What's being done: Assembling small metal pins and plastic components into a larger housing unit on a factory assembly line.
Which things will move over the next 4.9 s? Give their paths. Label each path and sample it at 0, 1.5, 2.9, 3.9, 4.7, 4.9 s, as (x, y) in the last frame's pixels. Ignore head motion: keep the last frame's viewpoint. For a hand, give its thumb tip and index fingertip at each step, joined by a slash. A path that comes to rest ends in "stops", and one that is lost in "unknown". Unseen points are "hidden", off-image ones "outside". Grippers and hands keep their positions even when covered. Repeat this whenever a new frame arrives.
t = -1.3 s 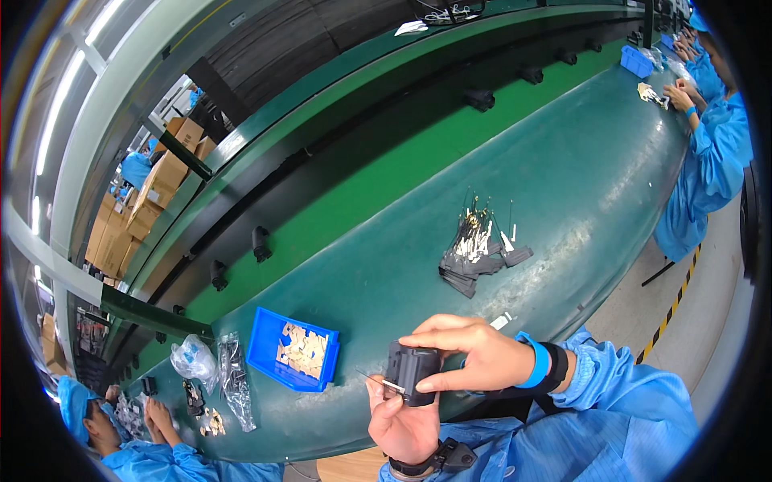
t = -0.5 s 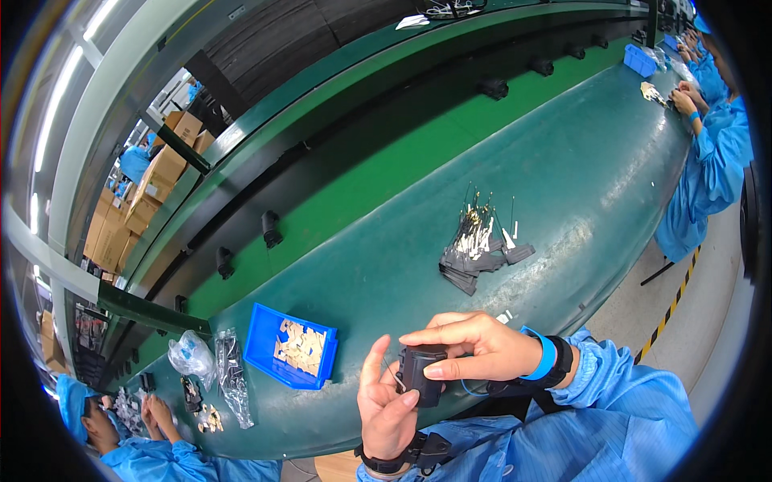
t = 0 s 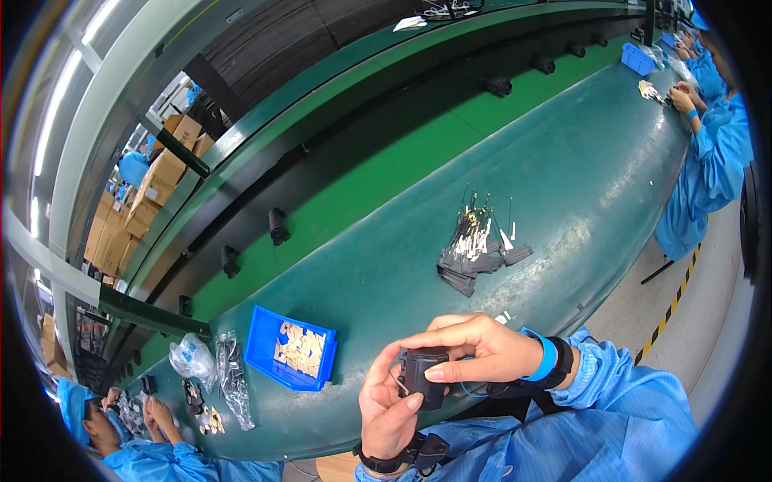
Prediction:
black plastic housing: (425, 376) (428, 376) (422, 372) (421, 371) (415, 364) (423, 367)
left hand: (420, 395)/(399, 340) (426, 394)/(403, 342) (437, 400)/(397, 337) (425, 402)/(387, 337) (437, 392)/(389, 331) (431, 380)/(390, 332)
right hand: (431, 377)/(402, 347) (438, 373)/(406, 346) (433, 375)/(407, 335) (439, 360)/(407, 334) (441, 367)/(406, 328) (441, 362)/(413, 327)

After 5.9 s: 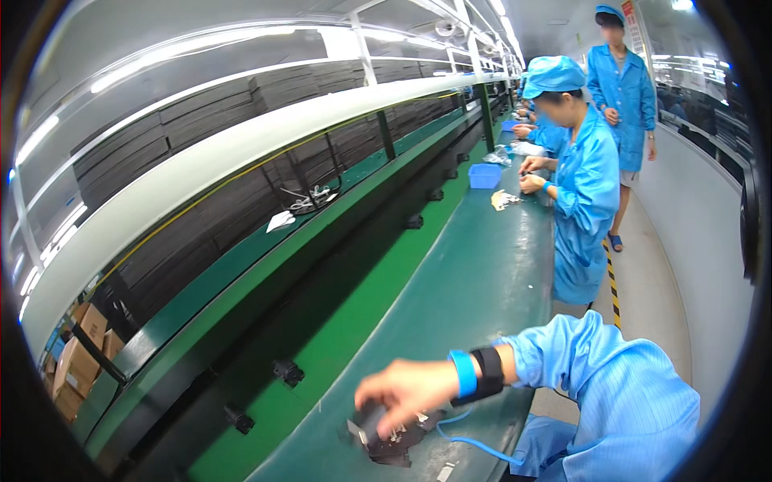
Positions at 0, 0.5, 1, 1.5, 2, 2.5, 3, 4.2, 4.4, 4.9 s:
black plastic housing: (368, 423) (326, 332) (342, 293) stops
black plastic housing: (287, 371) (287, 371) (287, 371) (287, 371) (287, 371) (308, 411) (349, 474) outside outside outside
right hand: (382, 430)/(360, 407) (322, 347)/(332, 339) (331, 334)/(328, 317) (339, 363)/(326, 356) (361, 421)/(337, 416) (315, 340)/(296, 333) (363, 468)/(300, 439) (425, 426)/(423, 414) stops

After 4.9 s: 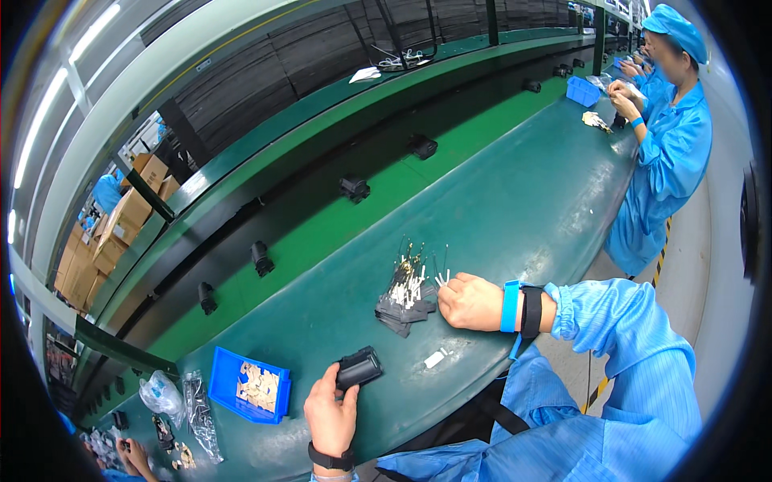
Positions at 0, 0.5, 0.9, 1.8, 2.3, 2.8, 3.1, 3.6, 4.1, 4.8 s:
black plastic housing: hidden hidden hidden (238, 444) (238, 444) (238, 444) (244, 444) (292, 445) (321, 437) (320, 440)
flat flexible antenna with white-sleeved wire: hidden (456, 279) (416, 368) (394, 412) (412, 408) (421, 385) (418, 385) (383, 407) (348, 417) (342, 420)
left hand: (357, 390)/(336, 367) (358, 401)/(324, 376) (430, 404)/(407, 375) (401, 427)/(409, 421) (423, 423)/(429, 414) (268, 447)/(205, 454) (270, 449)/(216, 439) (337, 460)/(272, 438) (368, 449)/(300, 425) (364, 447)/(299, 426)
right hand: (455, 310)/(456, 304) (459, 289)/(458, 283) (436, 365)/(429, 363) (410, 406)/(403, 399) (417, 414)/(414, 406) (429, 381)/(431, 375) (425, 381)/(427, 375) (397, 402)/(383, 399) (360, 434)/(355, 422) (355, 431)/(352, 426)

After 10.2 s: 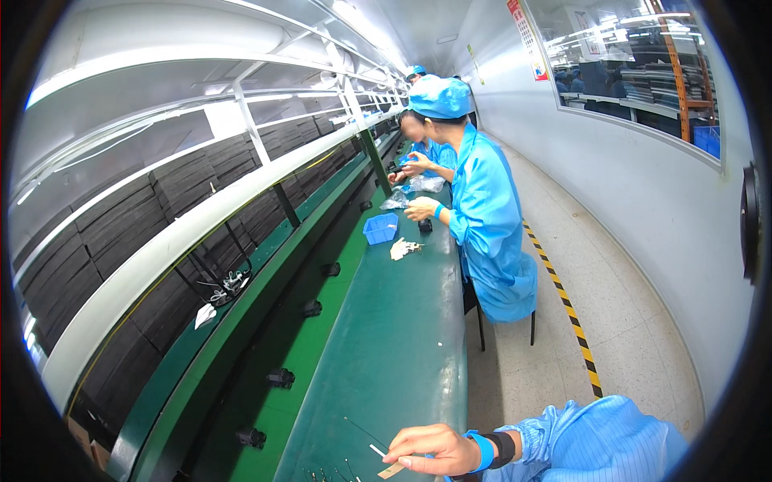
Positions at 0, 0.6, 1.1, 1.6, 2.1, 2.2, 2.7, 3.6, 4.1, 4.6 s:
flat flexible antenna with white-sleeved wire: (391, 465) outside outside outside outside outside outside outside hidden hidden
right hand: (405, 460)/(392, 462) outside outside outside outside outside outside outside unknown

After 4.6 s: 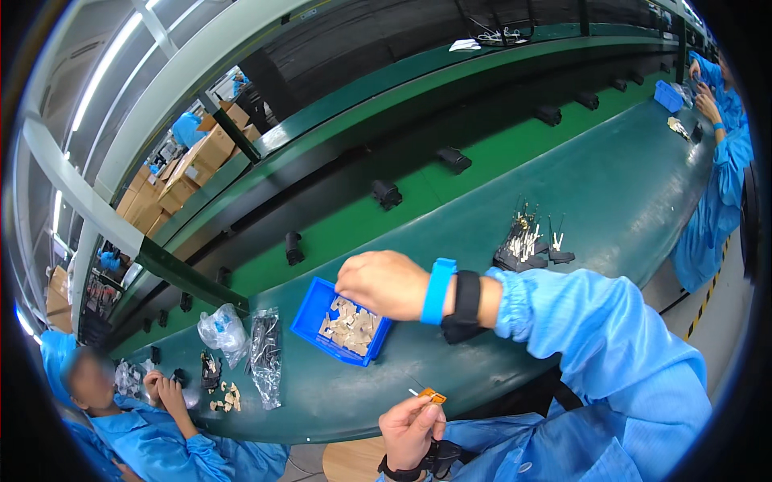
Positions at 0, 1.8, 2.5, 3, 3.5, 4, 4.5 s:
flat flexible antenna with white-sleeved wire: (432, 396) (661, 254) hidden hidden (628, 302) (618, 306) (621, 308)
left hand: (432, 412)/(428, 395) (604, 316)/(600, 285) (615, 295)/(617, 293) (609, 302)/(619, 297) (618, 310)/(618, 299) (617, 319)/(617, 301) (625, 316)/(625, 299)
right hand: (351, 295)/(346, 290) (660, 264)/(657, 263) (649, 311)/(645, 290) (647, 316)/(645, 296) (642, 311)/(647, 280) (633, 307)/(631, 290) (632, 306)/(632, 295)

